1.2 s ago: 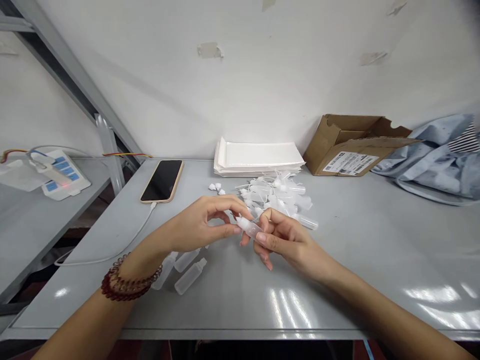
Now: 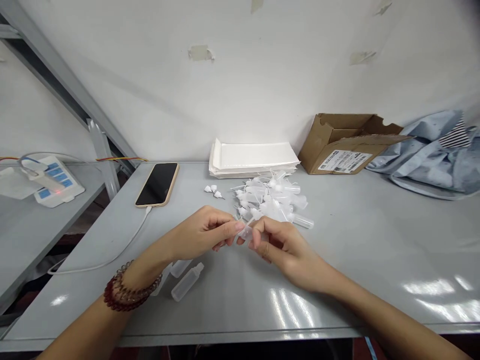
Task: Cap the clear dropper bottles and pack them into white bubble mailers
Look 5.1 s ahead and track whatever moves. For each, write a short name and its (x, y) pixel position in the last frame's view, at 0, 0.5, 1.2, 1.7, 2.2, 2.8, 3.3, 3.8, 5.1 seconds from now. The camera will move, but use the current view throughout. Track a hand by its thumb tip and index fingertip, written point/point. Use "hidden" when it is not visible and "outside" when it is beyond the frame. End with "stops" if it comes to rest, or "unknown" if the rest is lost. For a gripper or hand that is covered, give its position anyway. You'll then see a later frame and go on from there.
clear dropper bottle with white cap: (246, 233) (268, 208) hidden hidden hidden hidden hidden hidden hidden
clear dropper bottle: (187, 283) (187, 283) (187, 283) (187, 283) (193, 278) (211, 250) (209, 244) (226, 234) (251, 231)
white needle-tip cap: (217, 194) (217, 194) hidden hidden hidden hidden hidden hidden (241, 215)
left hand: (245, 225)/(226, 250) (229, 204)/(222, 224) (214, 206)/(218, 205) (208, 205)/(212, 208) (209, 209)/(214, 207) (193, 236)/(198, 243) (191, 243)/(196, 252) (215, 236)/(213, 240) (248, 221)/(246, 213)
right hand: (253, 241)/(258, 250) (266, 211)/(277, 216) (265, 218)/(256, 208) (180, 307)/(199, 272) (176, 298)/(185, 278) (219, 255)/(221, 257) (215, 249)/(218, 251) (227, 235)/(228, 229) (254, 227)/(247, 226)

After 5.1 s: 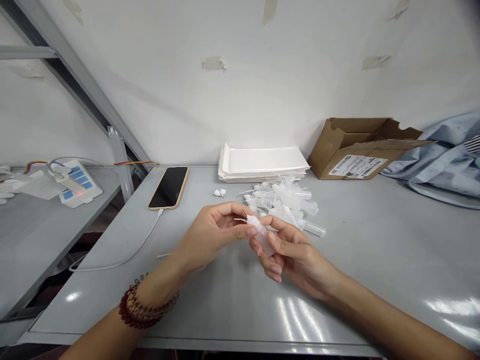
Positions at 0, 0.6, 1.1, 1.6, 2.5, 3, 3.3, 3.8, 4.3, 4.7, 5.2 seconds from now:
clear dropper bottle: (263, 238) (264, 248) (261, 245) (265, 240) (306, 234) (304, 208) hidden hidden hidden hidden hidden
clear dropper bottle: (192, 268) (192, 268) (192, 268) (192, 268) (192, 268) (192, 268) (192, 268) (192, 268) (196, 261) (220, 260) (250, 243)
white needle-tip cap: (252, 221) (251, 227) (250, 231) (252, 234) (291, 228) hidden hidden hidden hidden hidden hidden
left hand: (259, 227)/(257, 219) (256, 230)/(252, 229) (253, 227)/(241, 238) (254, 229)/(242, 245) (300, 232)/(287, 242) (219, 188)/(222, 190) (217, 197)/(224, 194) (218, 188)/(220, 190) (219, 188)/(221, 191) (225, 195)/(228, 197) (251, 231)/(259, 232)
right hand: (265, 234)/(258, 232) (265, 237)/(255, 235) (262, 237)/(259, 231) (263, 243)/(262, 236) (307, 218)/(307, 233) (300, 212)/(293, 207) (295, 217)/(285, 202) (175, 306)/(203, 240) (198, 268)/(201, 252) (227, 271)/(213, 245) (259, 255)/(247, 228)

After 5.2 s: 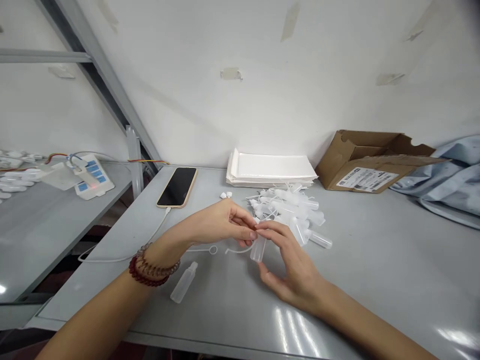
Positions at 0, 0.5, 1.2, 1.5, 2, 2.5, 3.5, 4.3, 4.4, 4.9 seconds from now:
clear dropper bottle: (258, 248) (267, 234) (267, 230) (268, 234) (271, 243) (270, 246) (275, 241) (277, 234) (278, 235) (285, 257)
white needle-tip cap: (223, 195) (223, 195) (223, 195) (223, 195) (223, 195) (223, 195) (224, 198) (270, 223) (271, 224) (272, 234)
left hand: (258, 236)/(265, 238) (264, 216)/(268, 224) (265, 211)/(265, 220) (266, 221)/(269, 228) (265, 226)/(272, 234) (270, 227)/(265, 244) (225, 201)/(229, 197) (275, 221)/(274, 222) (274, 223)/(273, 221) (271, 232)/(278, 227)
right hand: (265, 261)/(255, 233) (276, 247)/(259, 220) (279, 251)/(267, 257) (280, 260)/(267, 270) (281, 271)/(281, 279) (279, 264)/(281, 269) (273, 251)/(264, 229) (273, 244)/(270, 229) (274, 241)/(275, 230) (284, 241)/(283, 236)

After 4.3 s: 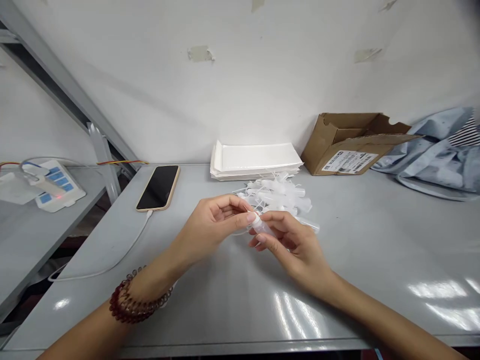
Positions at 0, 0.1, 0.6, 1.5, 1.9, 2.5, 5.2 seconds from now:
clear dropper bottle: (262, 228) (262, 229) (268, 251) (264, 235) (261, 239) (259, 241) hidden
white needle-tip cap: (253, 217) (255, 219) (257, 230) (256, 226) (250, 232) (252, 235) hidden
left hand: (258, 215)/(258, 216) (257, 216)/(257, 214) (254, 226)/(261, 220) (258, 232)/(247, 246) (258, 236)/(250, 247) (256, 238)/(249, 246) unknown
right hand: (258, 238)/(256, 223) (259, 235)/(260, 224) (267, 235)/(267, 229) (264, 239)/(273, 237) (262, 241)/(266, 242) (263, 239)/(271, 243) (325, 201)/(320, 206)

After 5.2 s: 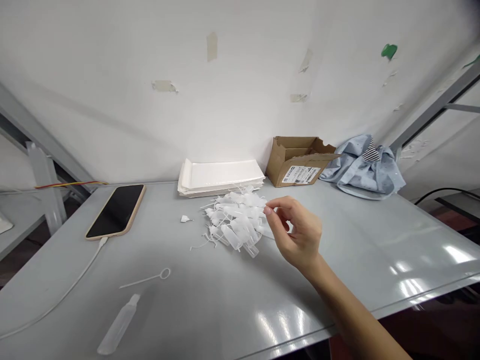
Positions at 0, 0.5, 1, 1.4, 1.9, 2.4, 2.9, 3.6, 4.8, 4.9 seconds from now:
clear dropper bottle: (119, 325) (119, 325) (119, 325) (119, 325) (119, 325) (119, 325) (140, 305) (227, 229) (242, 237) (243, 243)
white needle-tip cap: (185, 218) (185, 218) (185, 218) (182, 217) (171, 226) (124, 236) hidden hidden (201, 242) (203, 245)
thin white plastic tether with ring: (151, 278) (151, 278) (151, 278) (151, 278) (151, 278) (151, 278) (166, 258) (231, 219) (228, 230) (232, 230)
right hand: (272, 210)/(268, 214) (268, 215)/(263, 219) (262, 220)/(257, 223) (249, 237)/(242, 238) (212, 277)/(205, 282) (166, 275)/(158, 274) (177, 260)/(172, 267) (239, 225)/(231, 223) (242, 233)/(231, 240) (242, 235)/(232, 248)

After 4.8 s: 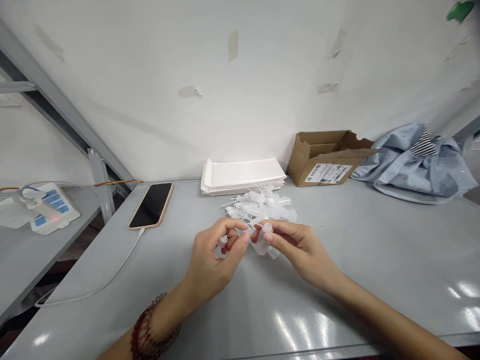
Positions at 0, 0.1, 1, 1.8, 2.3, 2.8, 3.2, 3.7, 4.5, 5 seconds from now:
clear dropper bottle: (263, 239) (264, 244) (260, 247) (262, 238) (259, 248) (262, 253) (261, 256) (262, 265) (259, 256) (261, 253)
white needle-tip cap: (223, 241) (226, 244) hidden hidden (248, 236) (250, 237) (252, 242) (247, 257) (227, 230) (232, 232)
thin white plastic tether with ring: (248, 230) (252, 230) (244, 234) (247, 244) (242, 260) (244, 263) (238, 259) (239, 251) (240, 239) hidden
left hand: (247, 236)/(251, 234) (247, 237)/(254, 231) (243, 232)/(246, 247) (247, 233)/(247, 244) (247, 230)/(245, 224) (252, 236)/(256, 236) (251, 238)/(254, 233) (251, 256)/(259, 251) (232, 232)/(235, 215) (245, 233)/(250, 222)
right hand: (263, 235)/(252, 241) (263, 237)/(252, 249) (260, 248)/(254, 234) (263, 237)/(254, 232) (255, 242)/(250, 242) (259, 241)/(263, 238) (260, 241)/(262, 239) (259, 248)/(258, 244) (260, 244)/(253, 241) (261, 241)/(252, 241)

